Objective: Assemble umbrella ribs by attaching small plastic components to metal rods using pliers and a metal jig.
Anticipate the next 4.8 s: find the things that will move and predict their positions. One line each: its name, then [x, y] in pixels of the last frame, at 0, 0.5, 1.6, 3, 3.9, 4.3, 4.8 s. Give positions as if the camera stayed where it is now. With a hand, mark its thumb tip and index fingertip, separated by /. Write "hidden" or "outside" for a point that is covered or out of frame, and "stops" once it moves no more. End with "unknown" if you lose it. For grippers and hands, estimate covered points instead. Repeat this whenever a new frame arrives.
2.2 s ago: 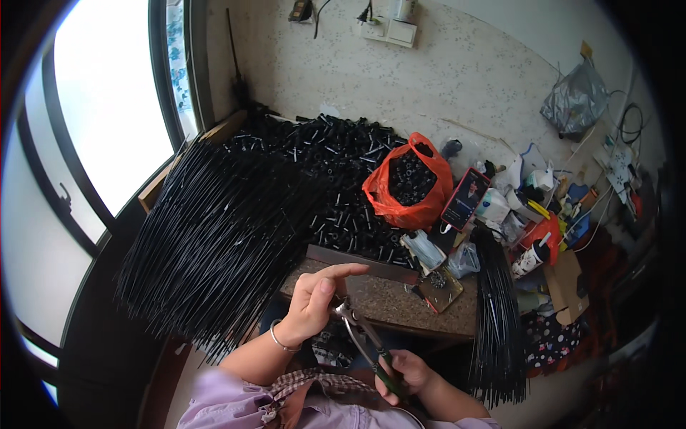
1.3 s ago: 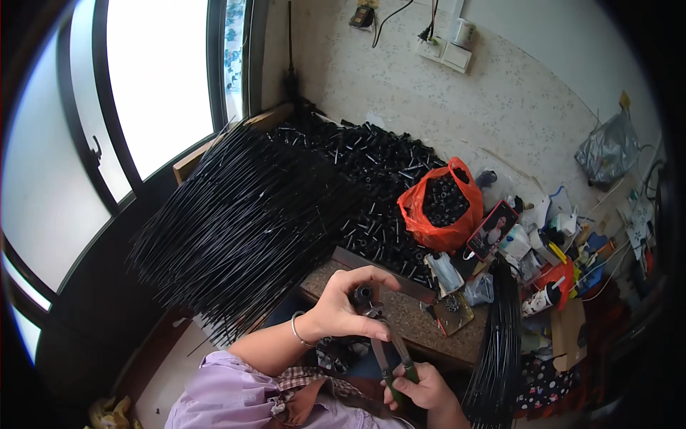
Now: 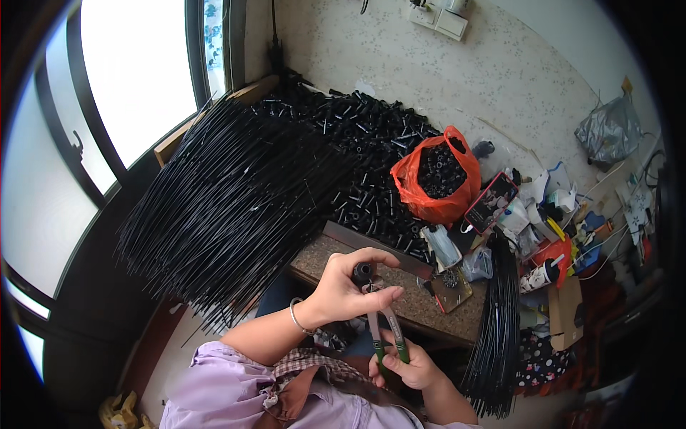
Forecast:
green-handled pliers: [384, 327] [428, 282] [482, 269] [470, 303] [389, 340] [388, 330] [389, 314]
rib assembly with black plastic hub: [363, 272] [357, 271] [395, 303] [390, 312] [357, 283] [354, 279] [350, 277]
left hand: [398, 297]/[395, 267] [395, 295]/[391, 255] [422, 326]/[427, 284] [419, 337]/[416, 286] [392, 307]/[385, 288] [391, 297]/[382, 282] [385, 290]/[380, 262]
right hand: [384, 360]/[371, 333] [413, 306]/[416, 304] [447, 283]/[452, 281] [403, 323]/[419, 308] [394, 362]/[377, 342] [388, 354]/[386, 328] [387, 338]/[387, 318]

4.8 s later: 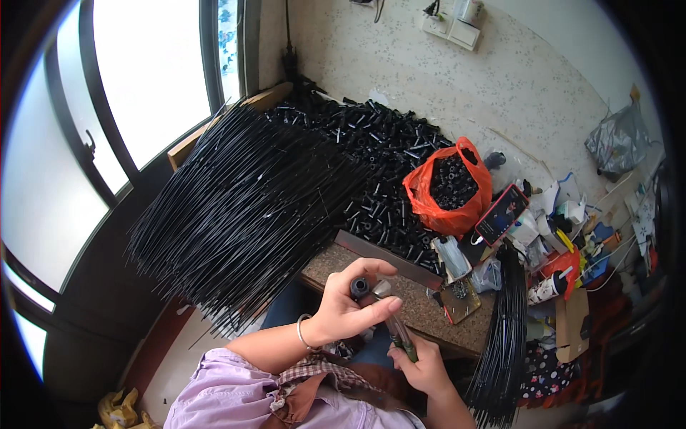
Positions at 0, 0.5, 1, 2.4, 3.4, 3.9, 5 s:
green-handled pliers: [397, 324] [392, 293] [400, 300] stops
rib assembly with black plastic hub: [360, 287] [337, 289] [490, 316] hidden hidden hidden hidden
large bundle of assembled umbrella ribs: [507, 335] [507, 335] [507, 335] [608, 263] [598, 377] [518, 407] [483, 400]
left hand: [394, 301]/[389, 273] [355, 302]/[361, 264] [467, 257]/[477, 213] [565, 331]/[567, 281] [617, 365]/[629, 343] [503, 412]/[516, 402] [467, 408]/[480, 397]
right hand: [394, 348]/[394, 328] [389, 311]/[406, 302] [481, 355]/[490, 329] [574, 321]/[582, 304] unknown

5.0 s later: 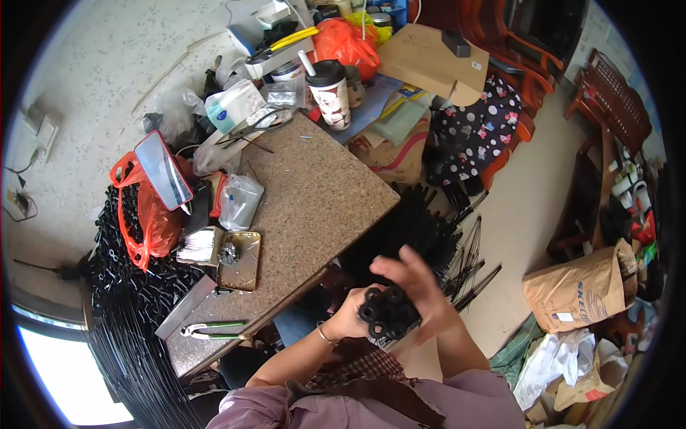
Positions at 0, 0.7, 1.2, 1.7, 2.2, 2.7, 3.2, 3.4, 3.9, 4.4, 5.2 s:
large bundle of assembled umbrella ribs: [388, 313] [437, 274] [385, 279] hidden hidden hidden hidden hidden hidden hidden hidden
slim set of black umbrella ribs: hidden [321, 305] [306, 314] [267, 355] [282, 312] [293, 170] [273, 213] stops
handful of black metal rods: hidden hidden hidden hidden hidden hidden hidden hidden hidden [112, 365] [76, 309]
left hand: [389, 329]/[393, 299] [344, 309]/[352, 302] [287, 332]/[296, 326] [297, 352]/[304, 342] [255, 400]/[220, 346] [242, 407]/[241, 396] [225, 399]/[213, 390] [146, 372]/[141, 373] [138, 370]/[136, 369] [123, 372]/[125, 380] [80, 307]/[86, 308]
right hand: [400, 310]/[401, 245] [412, 269]/[442, 252] [382, 284]/[406, 267] [384, 296]/[392, 286] [348, 337]/[347, 309] [342, 210]/[347, 187] [201, 383]/[201, 381] [208, 341]/[200, 336] [245, 311]/[234, 300] [245, 312]/[236, 300] [249, 305]/[238, 300]

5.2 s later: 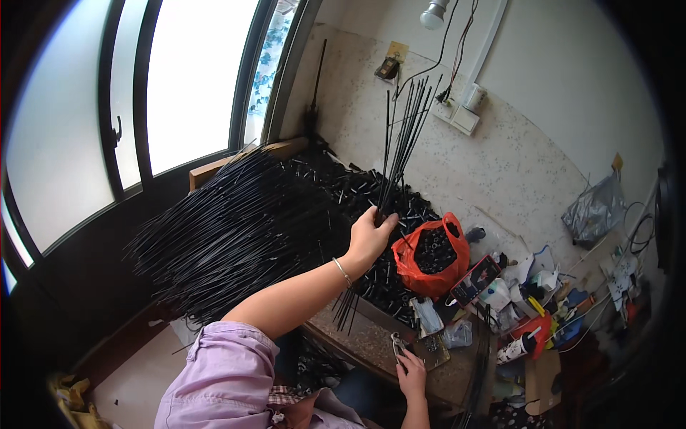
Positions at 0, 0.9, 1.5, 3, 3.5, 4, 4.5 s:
handful of black metal rods: [384, 204] [384, 272] [422, 291] [370, 342] [365, 339] [367, 330] [366, 321]
left hand: [395, 217]/[388, 220] [394, 297]/[391, 302] [255, 258]/[250, 253] [368, 369]/[368, 362] [358, 360]/[367, 346] [344, 368]/[365, 367] [359, 363]/[369, 354]
right hand: [399, 366]/[399, 357] [369, 354]/[363, 347] [405, 339]/[398, 334] [383, 311]/[362, 321] [450, 296]/[414, 285] [395, 312]/[375, 314] [372, 346]/[372, 336]

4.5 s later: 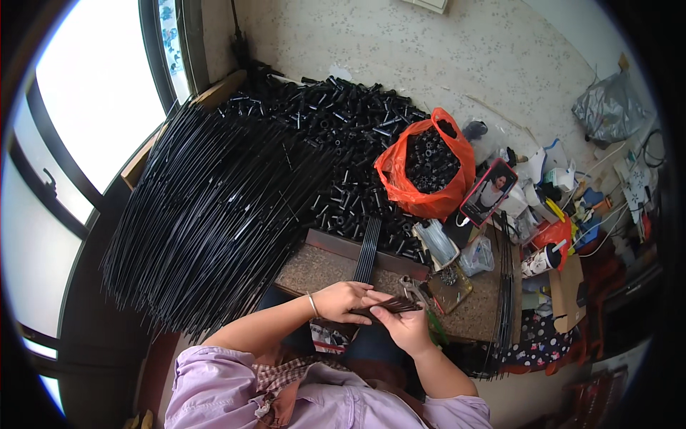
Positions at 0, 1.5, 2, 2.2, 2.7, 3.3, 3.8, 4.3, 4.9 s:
handful of black metal rods: [362, 277] [367, 272] [366, 275] [365, 276] [365, 271] [357, 279] stops
left hand: [367, 324]/[377, 310] [402, 305]/[408, 294] [404, 316]/[410, 305] [403, 324]/[408, 308] [364, 325]/[382, 290] [332, 326]/[360, 298] [340, 331]/[359, 299] [340, 332]/[359, 299] [332, 331]/[360, 298]
right hand: [374, 314]/[372, 300] [430, 306]/[426, 297] [428, 318]/[426, 307] [425, 319]/[418, 309] [407, 323]/[393, 313] [435, 245]/[437, 243] [393, 256]/[389, 253] [394, 251]/[390, 248] [389, 253]/[383, 250]

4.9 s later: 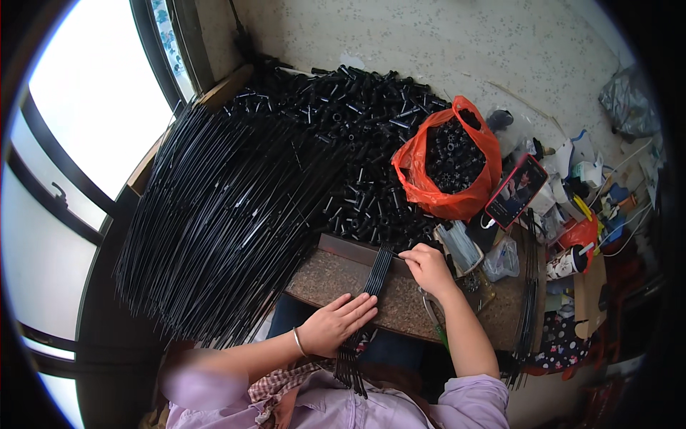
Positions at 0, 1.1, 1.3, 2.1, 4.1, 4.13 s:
handful of black metal rods: [370, 292] [374, 293] [374, 290] [370, 300] [380, 378] [390, 389]
left hand: [345, 341]/[375, 307] [351, 339]/[378, 309] [354, 347]/[377, 310] [345, 352]/[374, 318] [375, 362]/[391, 332] [377, 364]/[394, 337]
right hand: [408, 258]/[402, 255] [441, 240]/[444, 237] [456, 249]/[458, 246] [423, 265]/[418, 262] outside outside

